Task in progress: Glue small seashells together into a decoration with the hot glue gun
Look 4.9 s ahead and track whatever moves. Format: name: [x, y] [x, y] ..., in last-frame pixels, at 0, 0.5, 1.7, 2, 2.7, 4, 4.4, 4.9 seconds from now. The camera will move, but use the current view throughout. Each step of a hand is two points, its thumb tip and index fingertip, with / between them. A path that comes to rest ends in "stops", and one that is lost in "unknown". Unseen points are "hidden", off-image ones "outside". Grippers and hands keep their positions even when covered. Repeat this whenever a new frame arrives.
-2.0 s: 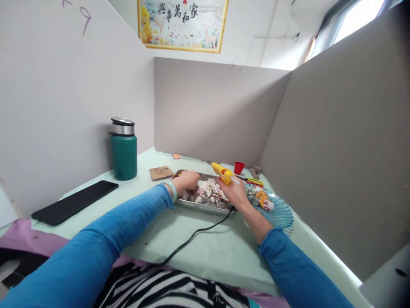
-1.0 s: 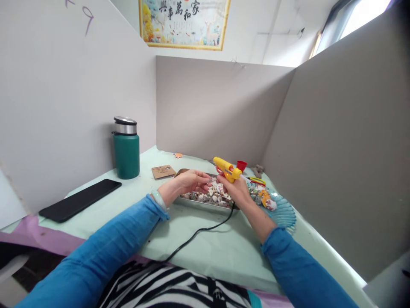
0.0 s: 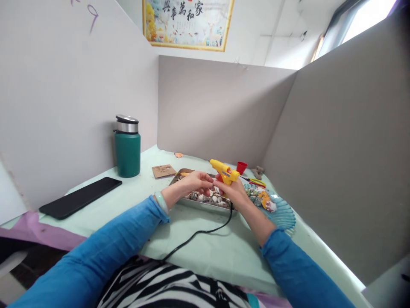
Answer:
small thin metal hair clip: [213, 181] [213, 178] [213, 180] [214, 179] [212, 178] [213, 177] [201, 172] [201, 168]
left hand: [216, 185]/[213, 184] [212, 178]/[211, 176] [217, 185]/[215, 180] [216, 182]/[215, 180] [213, 179]/[210, 179] [212, 175]/[209, 177] [202, 169]/[199, 171] [201, 168]/[199, 169]
right hand: [213, 181]/[216, 178] [217, 179]/[217, 178] [216, 180]/[217, 178] [216, 180]/[217, 179] [215, 180]/[217, 178] [218, 178]/[219, 176] [220, 178]/[221, 186] [216, 182]/[218, 186]

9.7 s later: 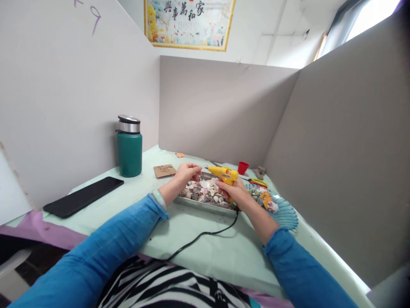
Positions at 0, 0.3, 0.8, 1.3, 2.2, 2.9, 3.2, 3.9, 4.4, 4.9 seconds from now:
small thin metal hair clip: [202, 169] [202, 168] [203, 168] [203, 168] [203, 166] [215, 174] [215, 174] [216, 175] [213, 174] [205, 168]
left hand: [203, 169]/[201, 171] [203, 168]/[201, 170] [203, 169]/[202, 171] [202, 169]/[201, 171] [202, 168]/[201, 170] [213, 175]/[212, 177] [213, 175]/[212, 176] [213, 177]/[211, 179] [210, 174]/[208, 175] [205, 171]/[203, 171]
right hand: [216, 182]/[219, 186] [216, 182]/[219, 186] [216, 182]/[218, 185] [215, 182]/[218, 185] [216, 182]/[218, 185] [221, 177]/[222, 180] [220, 179]/[220, 180] [219, 180]/[220, 183] [219, 179]/[220, 178] [222, 181]/[223, 183]

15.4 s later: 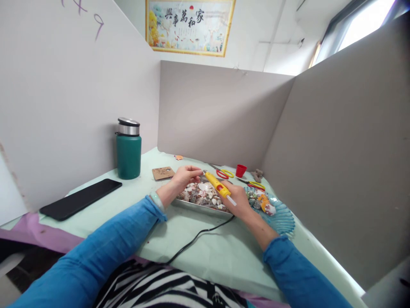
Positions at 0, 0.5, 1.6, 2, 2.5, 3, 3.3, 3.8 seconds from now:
right hand: [220, 191]/[219, 191] [221, 191]/[220, 190] [220, 192]/[220, 192] [221, 192]/[219, 191] [221, 192]/[219, 192] [222, 191]/[221, 190] [221, 192]/[220, 191] [209, 195]/[213, 191]

